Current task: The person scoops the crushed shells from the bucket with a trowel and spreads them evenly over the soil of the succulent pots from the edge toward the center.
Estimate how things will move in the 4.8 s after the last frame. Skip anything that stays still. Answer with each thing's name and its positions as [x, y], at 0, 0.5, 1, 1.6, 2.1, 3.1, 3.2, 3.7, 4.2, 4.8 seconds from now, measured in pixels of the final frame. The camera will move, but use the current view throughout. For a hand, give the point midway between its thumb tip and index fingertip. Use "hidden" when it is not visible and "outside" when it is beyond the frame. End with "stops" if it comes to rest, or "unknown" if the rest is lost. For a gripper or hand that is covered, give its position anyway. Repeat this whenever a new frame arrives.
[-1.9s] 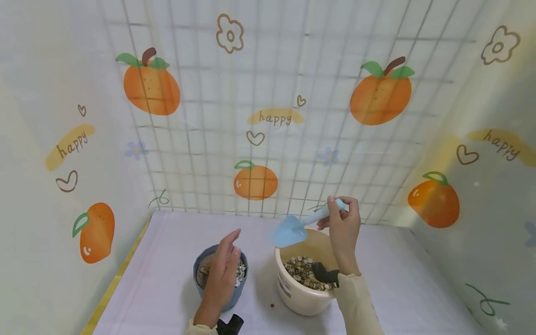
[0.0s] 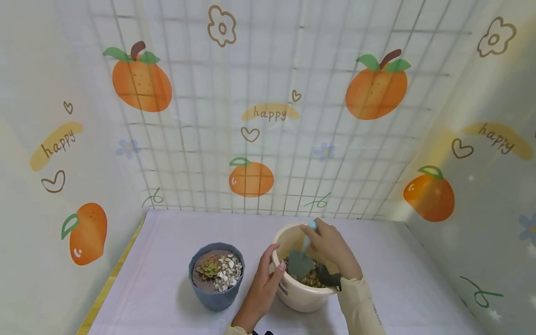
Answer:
light blue plastic trowel: [303, 253] [302, 258] [301, 259] [304, 255] [308, 251] [315, 243] [316, 242] [309, 231] [282, 225] [257, 226]
left hand: [297, 247] [297, 247] [297, 247] [297, 247] [297, 247] [292, 243] [290, 242] [277, 234] [253, 230] [222, 232]
right hand: [321, 229] [318, 231] [319, 231] [324, 220] [333, 212] [348, 208] [349, 208] [344, 198] [317, 195] [294, 197]

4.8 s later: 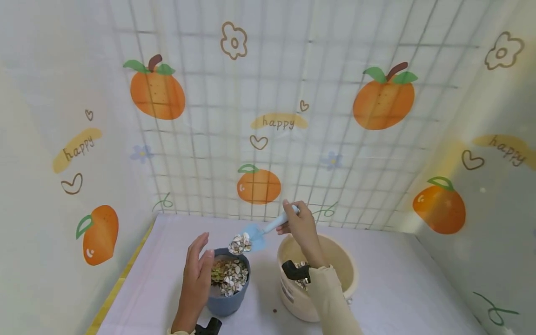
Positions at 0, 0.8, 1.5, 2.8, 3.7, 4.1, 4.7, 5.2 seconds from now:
light blue plastic trowel: [264, 232] [259, 240] [257, 238] [253, 237] [252, 231] [275, 224] [312, 235] [319, 246]
left hand: [229, 237] [226, 250] [224, 254] [227, 250] [228, 249] [234, 239] [280, 245] [298, 254]
right hand: [300, 204] [290, 211] [289, 212] [285, 213] [287, 210] [314, 202] [353, 210] [349, 214]

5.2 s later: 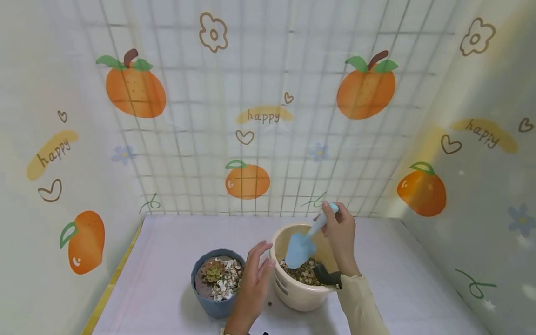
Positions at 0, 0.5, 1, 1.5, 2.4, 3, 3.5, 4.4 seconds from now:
light blue plastic trowel: [309, 237] [303, 243] [297, 255] [298, 255] [300, 255] [305, 250] [305, 252] [311, 246]
right hand: [337, 204] [319, 213] [308, 231] [311, 230] [316, 223] [327, 210] [326, 213] [342, 207]

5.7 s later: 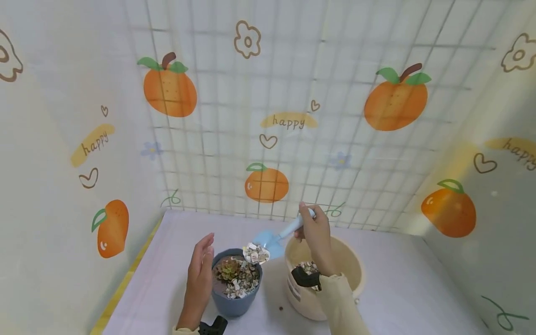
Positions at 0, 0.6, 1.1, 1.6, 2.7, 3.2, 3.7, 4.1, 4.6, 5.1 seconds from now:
light blue plastic trowel: [281, 236] [261, 241] [256, 247] [254, 249] [250, 250] [247, 250] [245, 251] [244, 249] [264, 231] [316, 229]
left hand: [232, 235] [224, 240] [236, 246] [236, 251] [234, 253] [233, 254] [233, 255] [232, 255] [232, 252] [259, 239]
right hand: [315, 205] [295, 209] [287, 213] [284, 216] [279, 220] [278, 221] [276, 224] [276, 223] [302, 208] [356, 207]

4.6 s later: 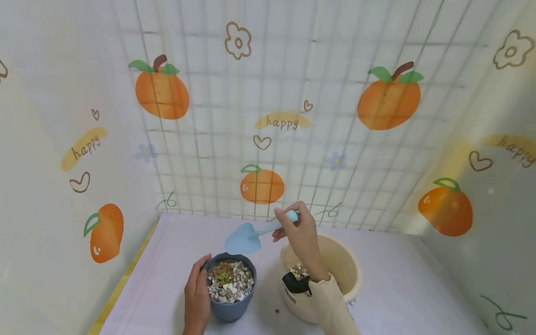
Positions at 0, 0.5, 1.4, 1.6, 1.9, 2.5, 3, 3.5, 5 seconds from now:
light blue plastic trowel: [257, 233] [311, 231] [313, 255] [311, 260] [312, 265] [311, 268] [316, 261] [317, 263] [313, 246]
left hand: [227, 255] [253, 241] [310, 259] [311, 260] [310, 260] [310, 261] [311, 262] [310, 262] [282, 246]
right hand: [296, 210] [350, 208] [328, 227] [323, 235] [323, 240] [325, 236] [338, 224] [338, 223] [350, 212]

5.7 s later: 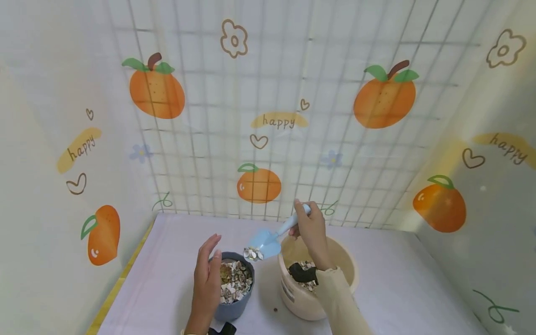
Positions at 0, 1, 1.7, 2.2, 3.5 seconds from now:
light blue plastic trowel: [276, 235] [257, 237] [254, 234] [268, 225] [320, 248]
left hand: [238, 238] [227, 247] [227, 247] [233, 243] [301, 249]
right hand: [311, 203] [289, 210] [288, 210] [307, 206] [346, 221]

